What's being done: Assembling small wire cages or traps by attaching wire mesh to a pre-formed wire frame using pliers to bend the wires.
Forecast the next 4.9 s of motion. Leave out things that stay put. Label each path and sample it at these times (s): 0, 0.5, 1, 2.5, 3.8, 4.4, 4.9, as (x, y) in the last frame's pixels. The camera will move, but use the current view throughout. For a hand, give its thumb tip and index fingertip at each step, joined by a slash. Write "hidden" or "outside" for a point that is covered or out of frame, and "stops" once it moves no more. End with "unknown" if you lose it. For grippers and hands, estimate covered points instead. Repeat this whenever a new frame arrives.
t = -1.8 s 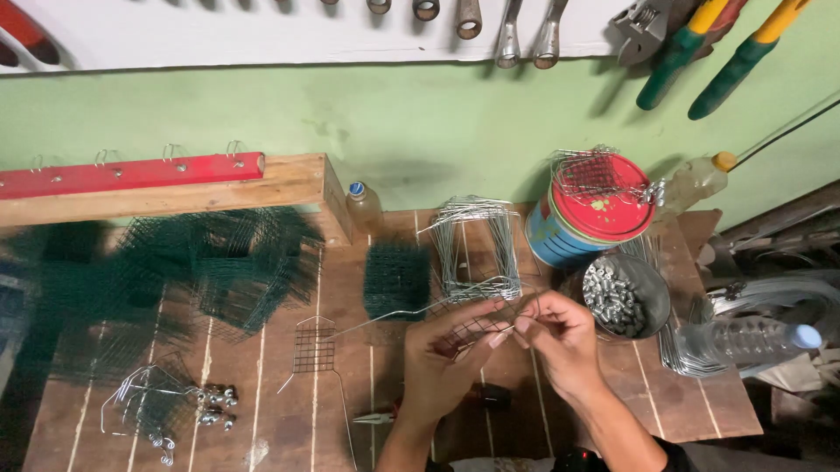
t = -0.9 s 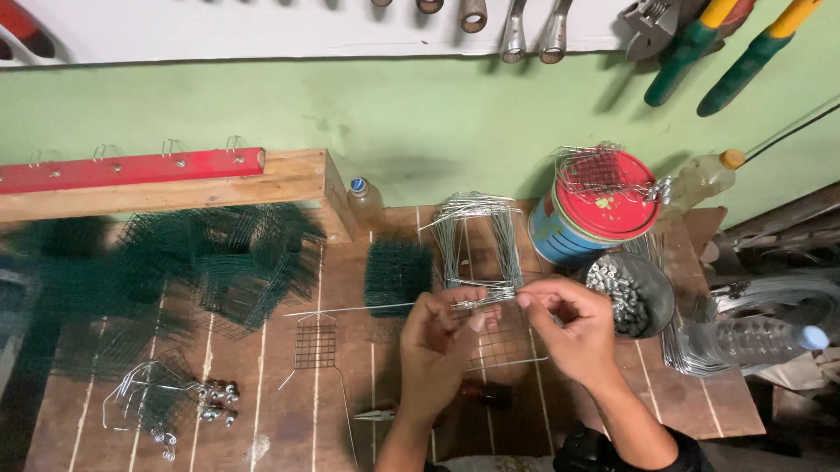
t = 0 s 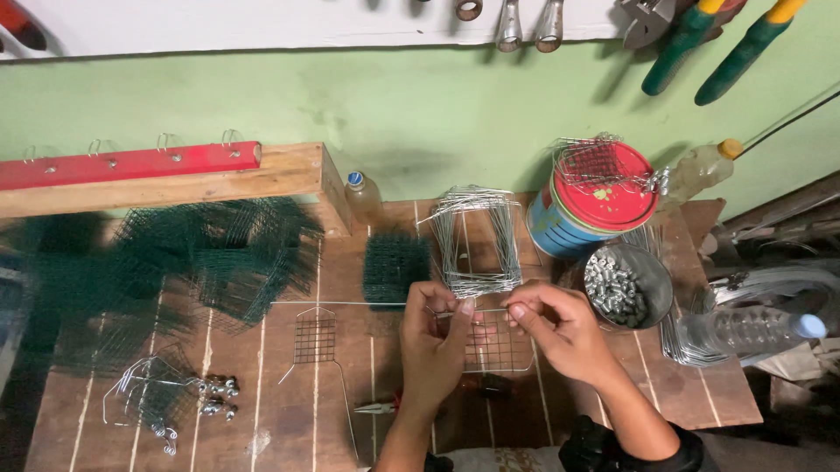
bent silver wire frame with long tail: (483, 321) (485, 321) (486, 315) (489, 297) (492, 291) (474, 291) (472, 296)
small square of dark wire mesh: (483, 341) (482, 341) (484, 337) (467, 329) (486, 331) (455, 321) (454, 330)
left hand: (469, 304)/(454, 298) (483, 307)/(463, 297) (474, 304)/(451, 289) (446, 359)/(459, 333) (455, 354)/(437, 362) (433, 329)/(402, 310) (445, 350)/(438, 308)
right hand: (516, 309)/(509, 307) (517, 308)/(521, 315) (520, 308)/(512, 297) (542, 288)/(541, 300) (552, 272)/(549, 289) (532, 284)/(531, 293) (530, 282)/(530, 291)

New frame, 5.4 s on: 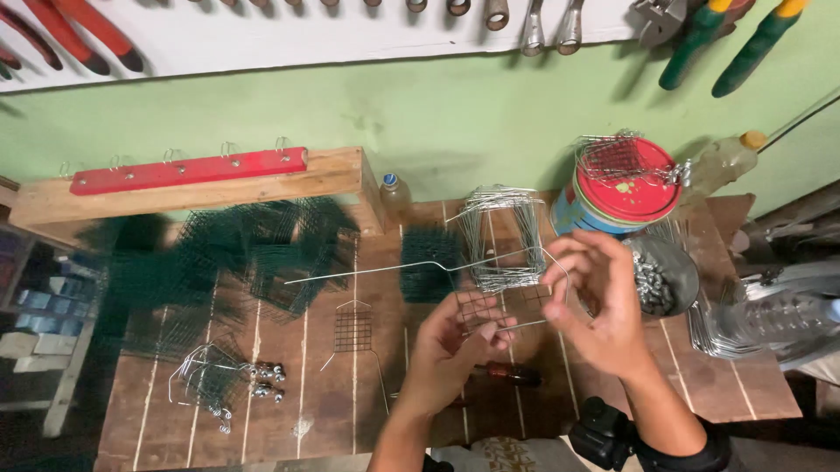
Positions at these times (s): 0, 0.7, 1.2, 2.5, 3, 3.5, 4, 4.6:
bent silver wire frame with long tail: (496, 273) (488, 270) (488, 272) (490, 293) (499, 307) (506, 320) (500, 325) (498, 337)
small square of dark wire mesh: (499, 309) (477, 313) (477, 315) (479, 319) (491, 336) (498, 339) (493, 343) (495, 356)
left hand: (490, 328)/(494, 302) (488, 329)/(478, 297) (492, 331)/(481, 297) (489, 344)/(485, 314) (498, 367)/(504, 338) (499, 370)/(506, 342) (492, 376)/(478, 321) (475, 332)/(472, 327)
right hand: (545, 304)/(578, 235) (508, 336)/(529, 282) (505, 335)/(531, 281) (508, 293)/(503, 250) (514, 304)/(506, 297) (517, 304)/(516, 294) (514, 313)/(512, 303) (515, 336)/(512, 316)

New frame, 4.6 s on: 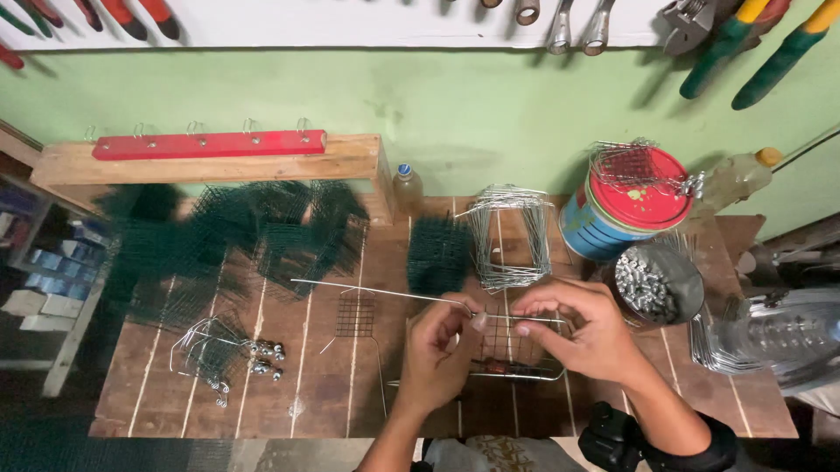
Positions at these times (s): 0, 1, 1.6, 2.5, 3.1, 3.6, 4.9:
bent silver wire frame with long tail: (505, 325) (490, 318) (510, 291) (439, 269) (456, 293) (454, 297) (374, 294)
small square of dark wire mesh: (501, 344) (486, 334) (495, 311) (439, 273) (446, 303) (449, 301) (374, 309)
red and black needle-nose pliers: (396, 383) (396, 383) (396, 383) (396, 383) (396, 383) (396, 383) (431, 377)
left hand: (482, 319)/(480, 314) (470, 323)/(456, 315) (477, 312)/(475, 308) (436, 284)/(427, 267) (446, 308)/(450, 284) (449, 312)/(446, 276) (381, 317)/(363, 283)
right hand: (522, 326)/(521, 305) (522, 315)/(535, 307) (527, 286)/(541, 241) (521, 321)/(514, 313) (539, 328)/(540, 320) (546, 326)/(548, 321) (455, 400)/(452, 381)

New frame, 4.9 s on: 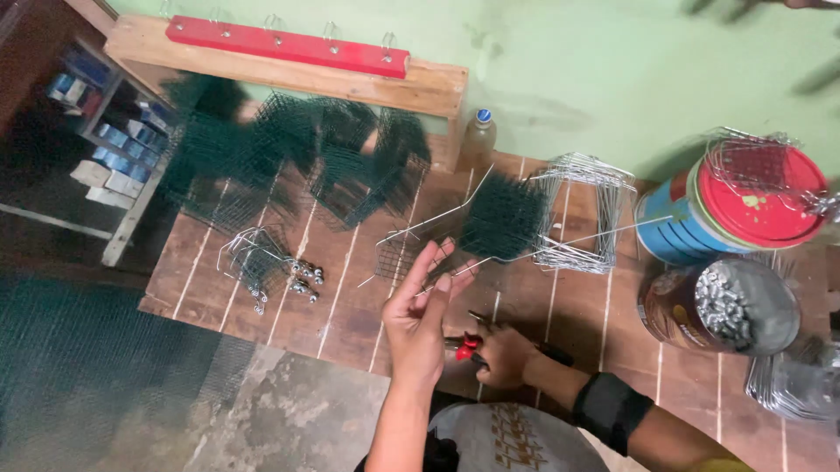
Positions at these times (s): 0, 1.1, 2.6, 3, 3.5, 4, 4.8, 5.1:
bent silver wire frame with long tail: (444, 256) (462, 217) (473, 230) (467, 228) (464, 231) (461, 233) (478, 288) (461, 243)
small square of dark wire mesh: (440, 271) (464, 241) (454, 245) (465, 248) (464, 252) (461, 253) (463, 301) (464, 262)
red and black needle-nose pliers: (466, 346) (576, 299) (566, 304) (551, 303) (556, 301) (557, 303) (567, 316) (566, 306)
left hand: (446, 282)/(434, 242) (489, 242)/(448, 205) (490, 249)/(466, 234) (490, 251)/(455, 224) (488, 254)/(452, 225) (484, 254)/(451, 226) (498, 273)/(502, 276) (482, 268)/(448, 237)
right hand: (485, 374)/(484, 355) (582, 338)/(571, 308) (575, 343)/(558, 328) (541, 334)/(537, 325) (545, 329)/(542, 325) (547, 334)/(544, 320) (558, 343)/(556, 341) (552, 338)/(547, 317)

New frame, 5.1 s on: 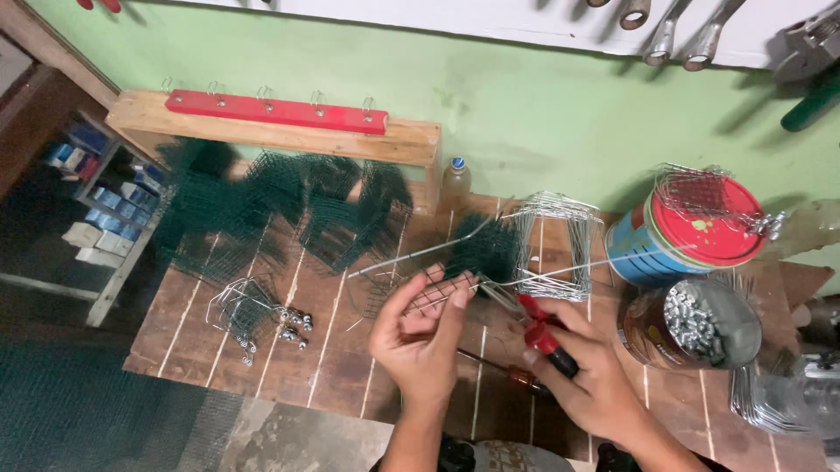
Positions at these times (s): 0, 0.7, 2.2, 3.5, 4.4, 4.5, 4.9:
bent silver wire frame with long tail: (436, 275) (461, 284) (483, 301) (475, 294) (478, 297) (479, 298) (472, 290)
small square of dark wire mesh: (440, 292) (463, 293) (486, 315) (478, 302) (481, 307) (482, 307) (473, 300)
red and black needle-nose pliers: (535, 328) (553, 321) (559, 341) (552, 335) (564, 337) (563, 337) (557, 334)
left hand: (456, 297)/(424, 270) (480, 315)/(456, 262) (490, 329)/(481, 267) (491, 317)/(469, 261) (489, 320)/(471, 265) (489, 319)/(470, 264) (488, 315)/(461, 265)
right hand: (527, 360)/(520, 340) (562, 353)/(552, 327) (560, 359)/(563, 336) (544, 362)/(550, 340) (564, 357)/(572, 335) (561, 362)/(571, 341) (555, 362)/(555, 340)

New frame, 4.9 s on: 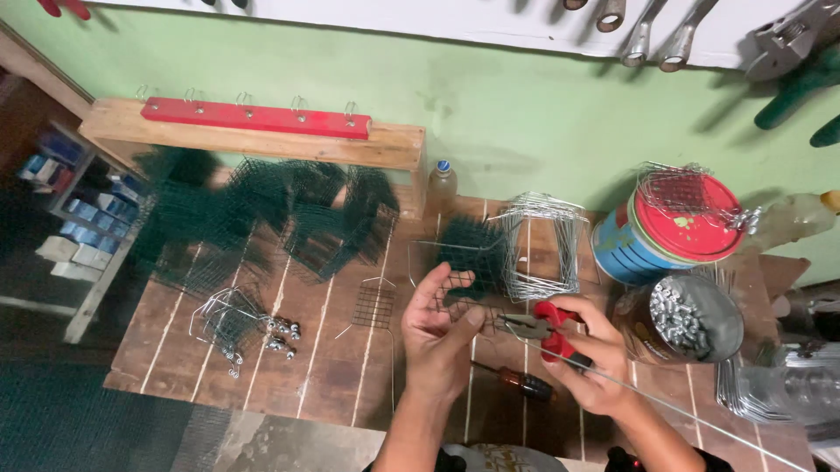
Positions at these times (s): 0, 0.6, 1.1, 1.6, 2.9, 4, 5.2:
bent silver wire frame with long tail: (462, 291) (451, 286) (442, 287) (443, 288) (441, 293) (432, 288) (430, 270)
small square of dark wire mesh: (463, 302) (451, 301) (438, 306) (438, 307) (440, 310) (437, 308) (436, 285)
left hand: (478, 316)/(450, 266) (472, 311)/(440, 274) (463, 308)/(430, 276) (466, 309)/(432, 275) (465, 314)/(433, 287) (458, 306)/(429, 295) (456, 292)/(425, 246)
right hand: (547, 360)/(546, 338) (542, 369)/(534, 353) (536, 358)/(539, 327) (548, 361)/(550, 336) (533, 368)/(531, 349) (542, 380)/(532, 356) (537, 362)/(543, 341)

